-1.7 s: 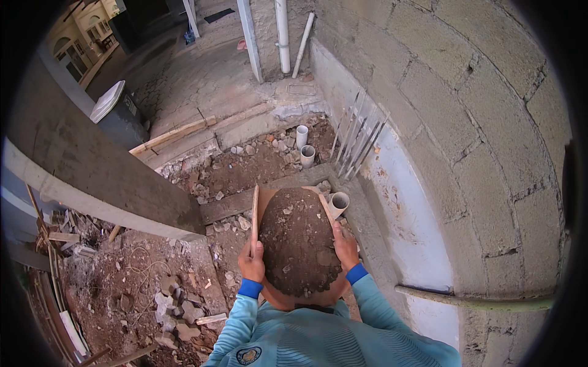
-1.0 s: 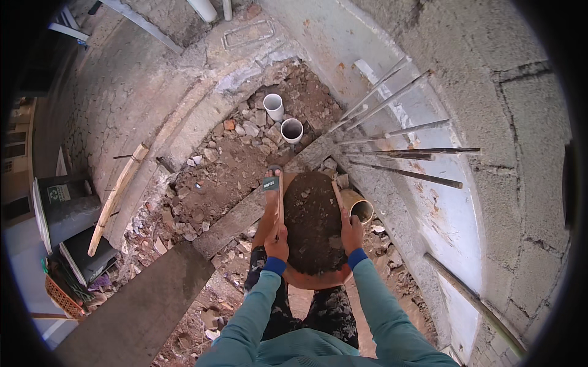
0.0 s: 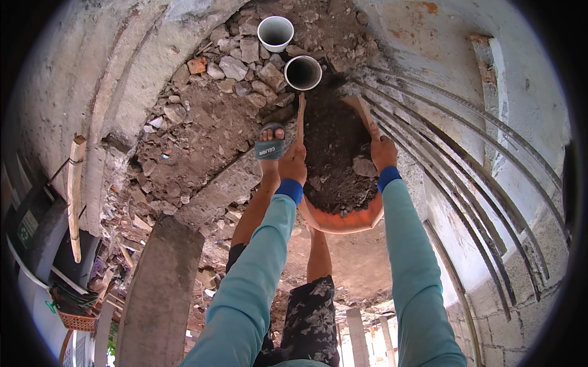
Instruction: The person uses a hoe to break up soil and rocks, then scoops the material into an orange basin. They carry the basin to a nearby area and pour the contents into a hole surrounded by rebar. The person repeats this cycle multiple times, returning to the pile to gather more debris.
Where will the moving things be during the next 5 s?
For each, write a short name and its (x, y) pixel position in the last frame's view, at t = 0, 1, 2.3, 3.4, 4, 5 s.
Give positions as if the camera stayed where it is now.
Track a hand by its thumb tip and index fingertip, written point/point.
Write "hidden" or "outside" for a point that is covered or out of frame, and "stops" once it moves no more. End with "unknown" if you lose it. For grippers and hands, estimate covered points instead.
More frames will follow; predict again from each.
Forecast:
orange plastic basin: (340, 167) (314, 179) (221, 126) (174, 216) (159, 221) (150, 231)
left hand: (302, 147)/(301, 144) (267, 161)/(271, 159) (182, 71)/(184, 76) (139, 252)/(138, 245) (147, 272)/(153, 264) (136, 282)/(144, 270)
right hand: (374, 126)/(377, 143) (350, 133)/(357, 146) (303, 112)/(285, 131) (393, 236)/(379, 230) (408, 265)/(402, 254) (415, 256)/(395, 251)

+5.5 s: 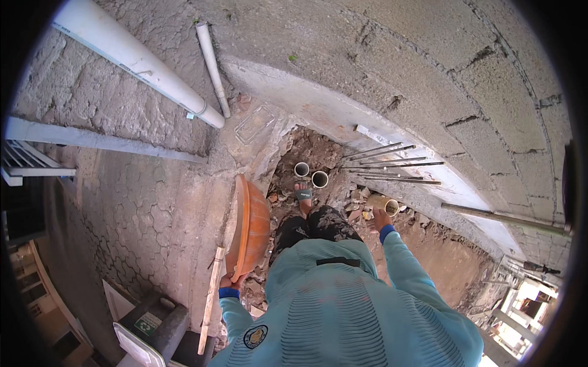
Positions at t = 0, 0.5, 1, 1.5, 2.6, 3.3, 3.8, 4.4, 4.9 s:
orange plastic basin: (250, 229) (246, 248) (242, 236) (248, 211) (383, 256) (431, 295) (419, 319) (467, 295) (478, 289)
left hand: (231, 273)/(237, 269) (221, 284)/(223, 282) (217, 275)/(221, 270) (206, 238)/(213, 236) (377, 237)/(375, 234) (448, 277)/(450, 273) (463, 259)/(459, 256) (482, 273)/(475, 270) (487, 277)/(484, 276)
right hand: (374, 206)/(372, 211) (350, 272)/(351, 273) (357, 278)/(354, 280) (347, 276)/(342, 276) (356, 316)/(348, 312) (412, 314)/(408, 313) (415, 327)/(412, 326) (462, 308)/(459, 308) (474, 303)/(472, 301)

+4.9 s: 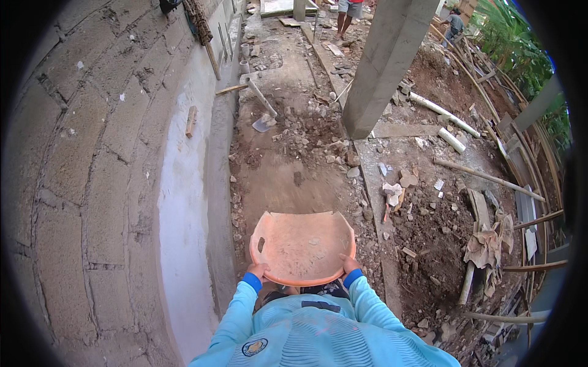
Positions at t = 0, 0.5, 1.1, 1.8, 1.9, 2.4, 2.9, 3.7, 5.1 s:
orange plastic basin: (302, 248) (297, 212) (281, 175) stops
hoe with white and yellow handle: (262, 99) (262, 99) (262, 99) (268, 120) (271, 118) (293, 85) (297, 112) (292, 104) (289, 152)
left hand: (267, 267)/(267, 264) (271, 209)/(269, 213) (258, 171)/(254, 177) (268, 116)/(264, 120) (275, 120)/(268, 119) (300, 94)/(297, 99) (302, 122)/(297, 127) (297, 122)/(290, 123) (287, 172)/(279, 173)
right hand: (340, 255)/(338, 256) (327, 219)/(328, 223) (300, 167)/(302, 173) (262, 118)/(264, 120) (266, 117)/(268, 118) (287, 86)/(290, 86) (292, 115)/(297, 114) (285, 106)/(288, 106) (280, 157)/(290, 162)

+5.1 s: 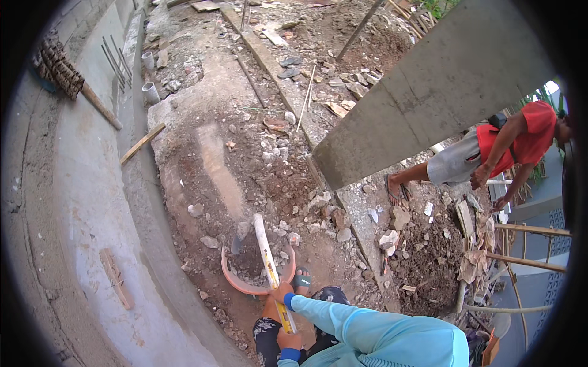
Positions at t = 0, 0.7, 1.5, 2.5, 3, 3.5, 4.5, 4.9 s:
hoe with white and yellow handle: (270, 266) (230, 221) hidden hidden hidden hidden (240, 222) (240, 222)
left hand: (301, 331)/(288, 330) (234, 229)/(230, 231) (308, 255)/(302, 251) (343, 271)/(337, 270) (347, 276)/(341, 274) (374, 284)/(368, 281) (226, 353)/(229, 350) (245, 346)/(247, 343)
right hand: (267, 290)/(280, 284) (345, 357)/(339, 360) (325, 365)/(320, 364) (348, 365)/(342, 363) (371, 359)/(369, 358) outside (361, 314)/(358, 311) (305, 237)/(298, 243)

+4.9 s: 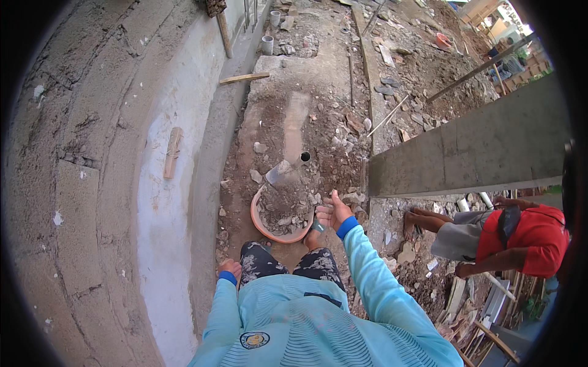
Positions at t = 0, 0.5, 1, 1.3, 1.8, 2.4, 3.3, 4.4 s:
orange plastic basin: (283, 215) (283, 215) (283, 215) (283, 215) (276, 221) (285, 220) (315, 325) outside
hoe with white and yellow handle: (295, 166) (291, 153) (292, 133) (267, 144) (267, 144) (267, 144) (267, 144) hidden
left hand: (232, 260)/(234, 260) (234, 273)/(233, 273) (234, 231)/(235, 230) (240, 219)/(239, 218) (252, 203)/(250, 206) (256, 219)/(254, 224) (306, 294)/(294, 292) outside
right hand: (335, 192)/(326, 199) (301, 146)/(294, 151) (299, 123)/(292, 130) (315, 187)/(315, 192) (309, 221)/(303, 228) (309, 232)/(304, 240) (313, 355)/(303, 347) outside

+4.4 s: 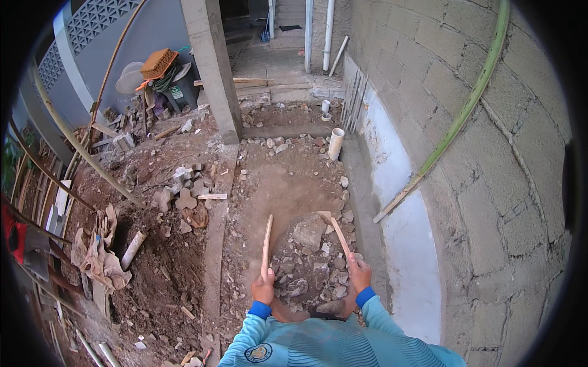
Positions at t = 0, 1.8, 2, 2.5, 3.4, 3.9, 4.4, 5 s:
orange plastic basin: (308, 271) (294, 84) (298, 83) (307, 88) (325, 103) (336, 104) (335, 107) (299, 103)
left hand: (270, 270)/(274, 281) (278, 83)/(278, 87) (284, 83)/(284, 86) (296, 85)/(294, 90) (313, 104)/(310, 106) (325, 103)/(324, 105) (324, 105)/(323, 107) (282, 93)/(281, 96)
right hand: (351, 257)/(350, 268) (310, 80)/(311, 88) (313, 80)/(314, 86) (321, 86)/(320, 92) (339, 96)/(341, 102) (353, 100)/(352, 104) (355, 106)/(351, 107) (330, 98)/(331, 100)

